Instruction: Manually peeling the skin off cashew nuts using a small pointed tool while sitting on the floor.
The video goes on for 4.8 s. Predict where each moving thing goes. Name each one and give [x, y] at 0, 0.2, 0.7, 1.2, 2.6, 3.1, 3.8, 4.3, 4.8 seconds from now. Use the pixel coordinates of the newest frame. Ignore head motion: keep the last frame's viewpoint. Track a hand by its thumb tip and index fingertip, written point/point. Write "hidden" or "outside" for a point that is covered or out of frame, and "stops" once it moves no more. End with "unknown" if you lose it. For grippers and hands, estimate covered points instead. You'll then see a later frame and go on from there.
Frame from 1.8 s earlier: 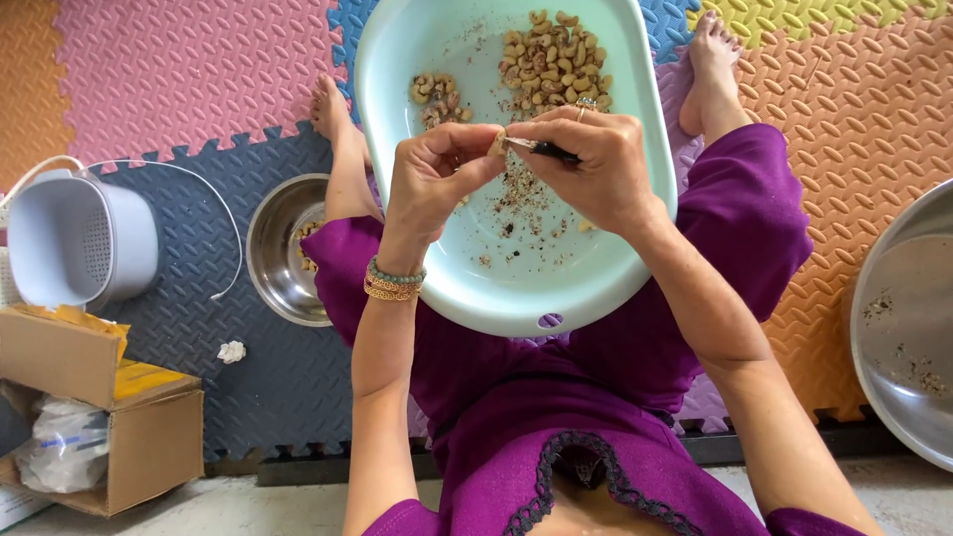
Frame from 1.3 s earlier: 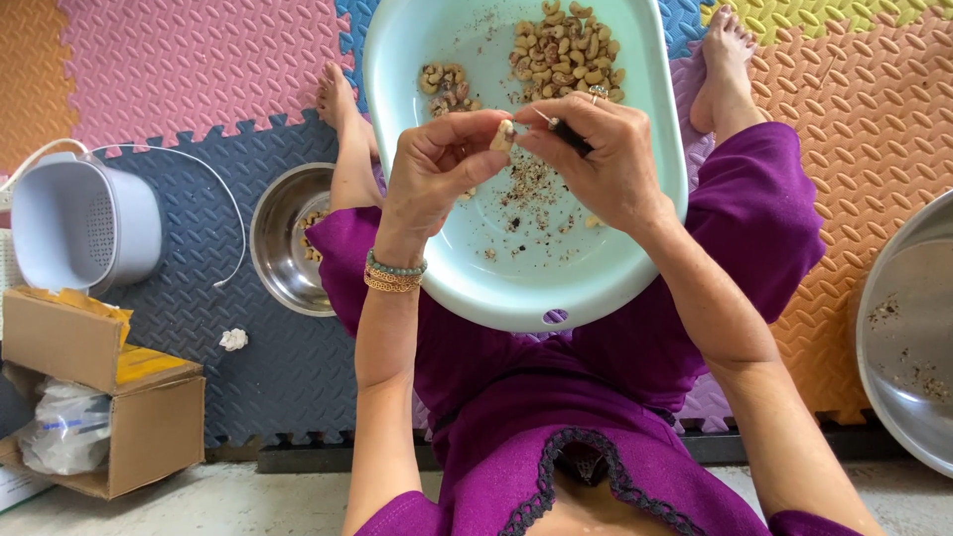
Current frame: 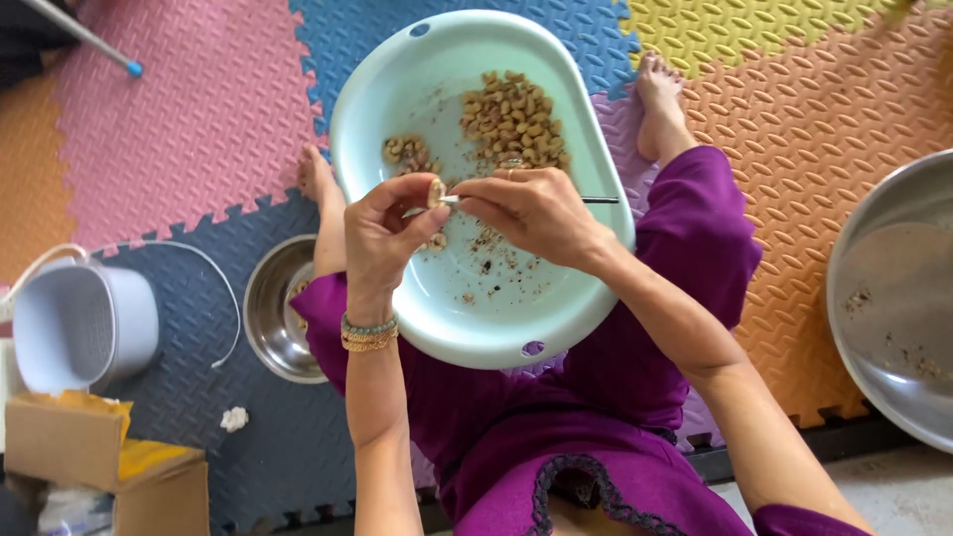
left hand: [449, 214]/[432, 181] [445, 216]/[426, 183] [444, 217]/[425, 184] [444, 217]/[425, 184] [450, 217]/[435, 181] [448, 220]/[435, 185] [446, 216]/[435, 184] [424, 209]/[415, 170] [427, 210]/[418, 169]
right hand: [467, 201]/[456, 194] [468, 204]/[457, 197] [468, 206]/[457, 197] [465, 207]/[454, 197] [475, 201]/[460, 193] [477, 196]/[466, 187] [475, 187]/[463, 175] [468, 197]/[457, 182] [467, 197]/[458, 183]

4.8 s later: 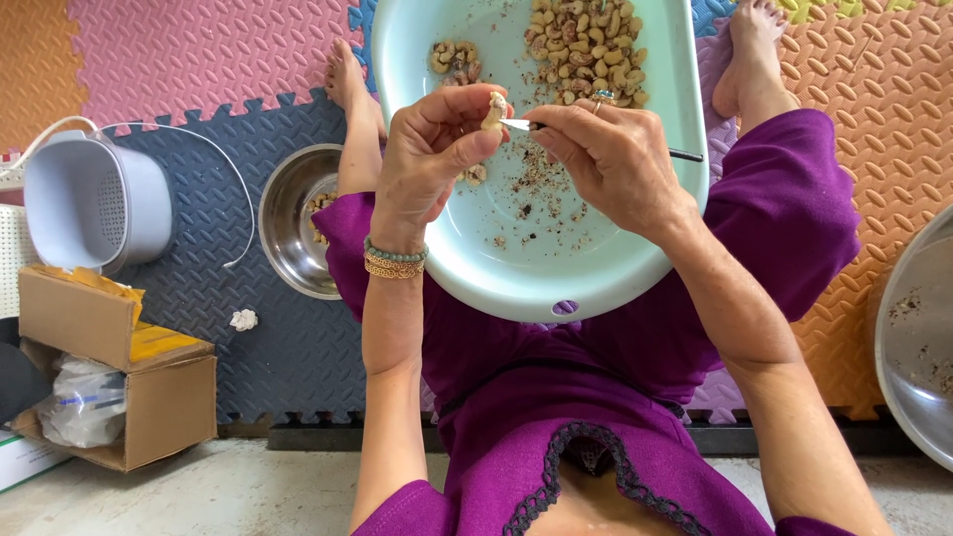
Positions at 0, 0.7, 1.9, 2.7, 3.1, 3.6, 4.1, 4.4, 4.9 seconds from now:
small black-handled peeling knife: [596, 140] [614, 124] [595, 133] [603, 127] [600, 129] [597, 130] [598, 130] [599, 129] [604, 121]
cashew nut: [494, 112] [497, 110] [495, 103] [499, 107] [496, 98] [499, 92] [499, 92] [500, 99] [513, 112]
left hand: [493, 144]/[490, 92] [489, 136]/[490, 91] [492, 132]/[487, 89] [494, 124]/[494, 92] [494, 115]/[491, 78] [490, 117]/[489, 73] [488, 119]/[486, 74] [486, 123]/[487, 80] [501, 132]/[500, 96]
right hand: [539, 135]/[533, 117] [538, 106]/[535, 87] [533, 123]/[532, 107] [553, 111]/[540, 98] [551, 111]/[540, 92] [538, 117]/[534, 99] [538, 120]/[534, 102] [539, 113]/[535, 98] [545, 108]/[542, 89]

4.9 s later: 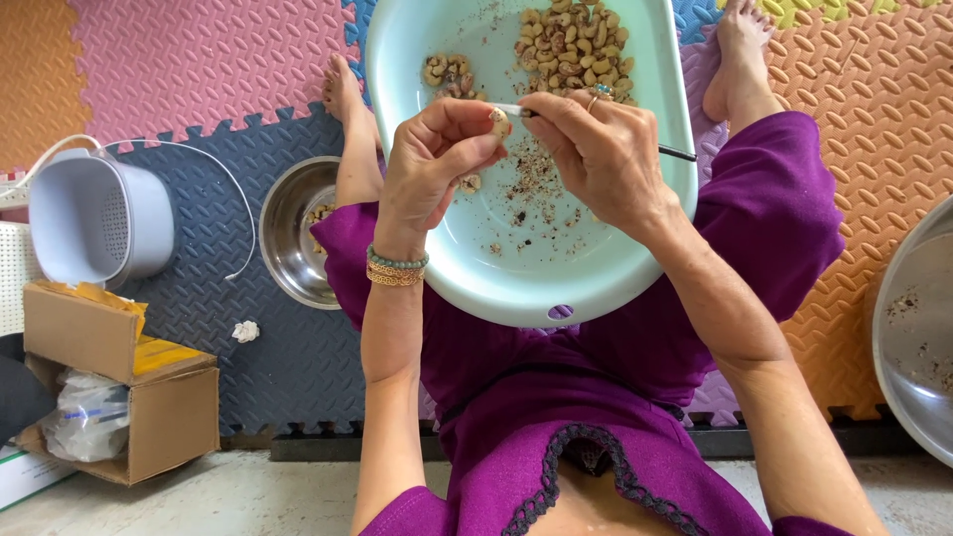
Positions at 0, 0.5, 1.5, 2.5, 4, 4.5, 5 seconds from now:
left hand: [488, 143]/[486, 109] [493, 141]/[484, 95] [493, 125]/[451, 89] [494, 129]/[441, 110] [483, 135]/[434, 103] [488, 143]/[443, 102] [495, 130]/[443, 106]

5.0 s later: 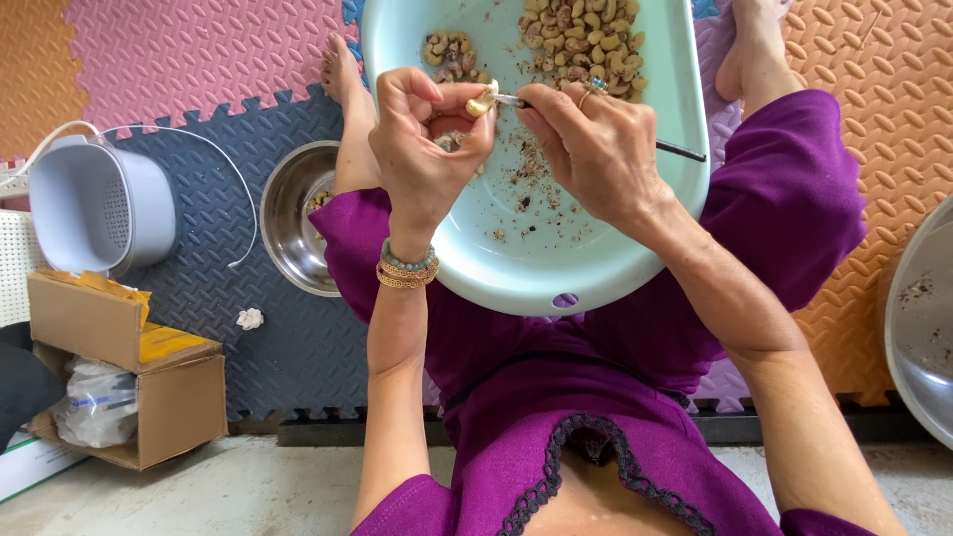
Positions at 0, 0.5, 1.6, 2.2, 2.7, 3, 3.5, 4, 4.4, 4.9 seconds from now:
small black-handled peeling knife: [593, 127] [593, 124] [599, 116] [584, 117] [572, 121] [575, 115] [589, 110] [569, 106] [546, 114] [559, 106]
cashew nut: [482, 101] [467, 98] [467, 85] [480, 79] [486, 76] [486, 74] [491, 79] [472, 85] [460, 92] [415, 89]
left hand: [492, 116]/[437, 92] [479, 106]/[449, 78] [453, 103]/[449, 69] [468, 106]/[467, 66] [477, 110]/[470, 64] [476, 105]/[472, 62] [484, 106]/[481, 66] [485, 108]/[480, 83] [460, 97]/[456, 66] [425, 95]/[407, 90]
right hand: [527, 103]/[528, 91] [534, 107]/[524, 92] [536, 97]/[525, 75] [538, 97]/[531, 75] [518, 105]/[512, 84] [519, 97]/[516, 77] [527, 84]/[526, 66] [509, 100]/[511, 68] [488, 111]/[492, 91] [506, 100]/[507, 78]

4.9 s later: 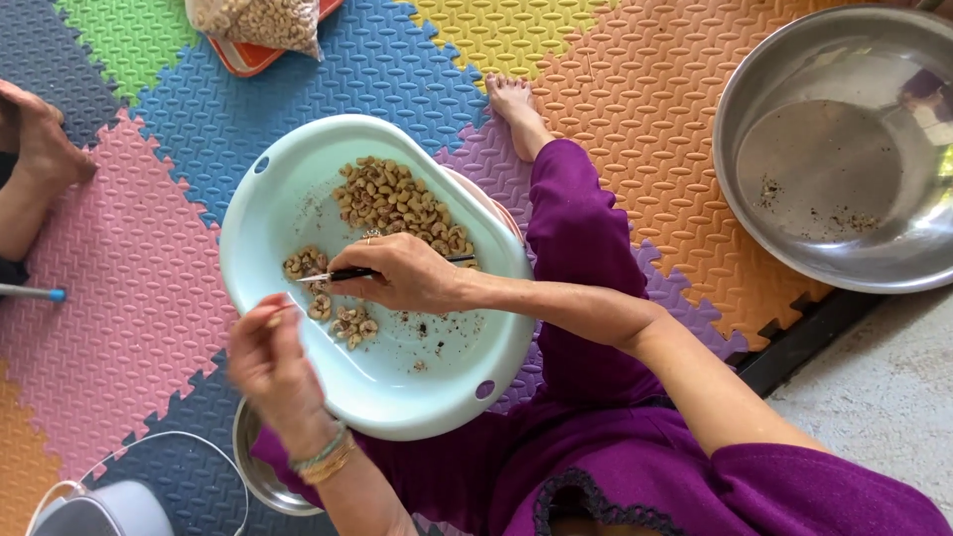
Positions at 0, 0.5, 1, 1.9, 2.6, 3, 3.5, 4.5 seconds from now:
small black-handled peeling knife: [378, 270] [366, 264] [375, 243] [379, 248] [387, 250] [395, 253] [399, 249] [398, 260]
cashew nut: hidden hidden hidden hidden hidden hidden [354, 257] [361, 279]
left hand: [289, 311]/[273, 315] [238, 444]/[229, 434] [293, 430]/[284, 416] [308, 287]/[307, 275] [364, 314]/[352, 288] [351, 266]/[357, 269] [343, 266]/[344, 251] [361, 295]/[354, 267]
right hand: [337, 288]/[332, 274] [347, 281]/[334, 267] [360, 259]/[360, 249] [361, 262]/[362, 255] [363, 262]/[363, 256] [372, 266]/[370, 256] [369, 269]/[365, 240] [372, 273]/[364, 265]

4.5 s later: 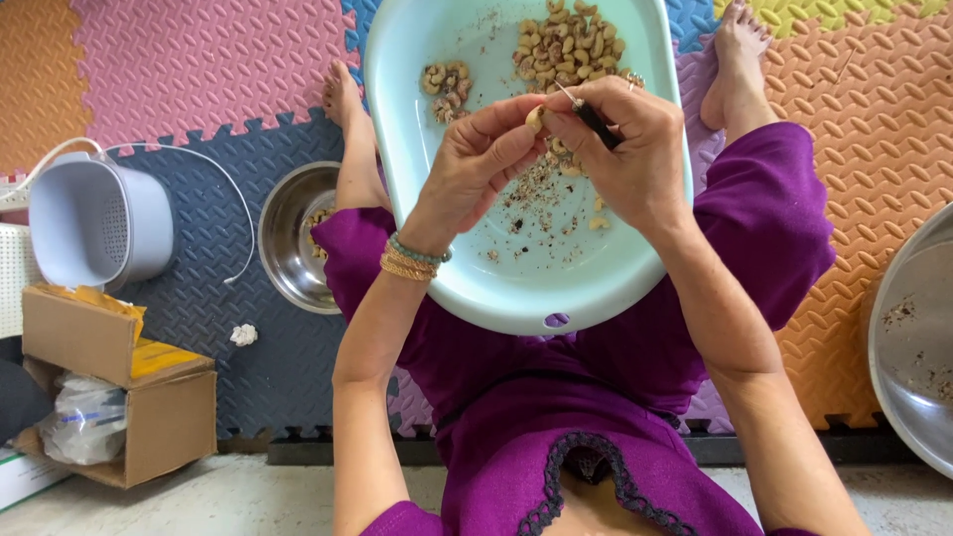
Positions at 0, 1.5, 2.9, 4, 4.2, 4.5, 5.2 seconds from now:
small black-handled peeling knife: [594, 122] [600, 143] [599, 141] [603, 139] [604, 139] [603, 140] [609, 128]
cashew nut: [536, 119] [506, 108] [507, 105] [509, 101] [509, 99] stops
left hand: [523, 138]/[535, 100] [513, 137]/[502, 90] [516, 134]/[504, 92] [512, 132]/[508, 86] [514, 130]/[509, 83] [517, 124]/[513, 83] [514, 112]/[507, 83]
right hand: [550, 120]/[552, 105] [539, 120]/[536, 98] [541, 116]/[541, 94] [546, 116]/[544, 97] [540, 121]/[537, 102] [543, 123]/[540, 102] [557, 107]/[536, 91]

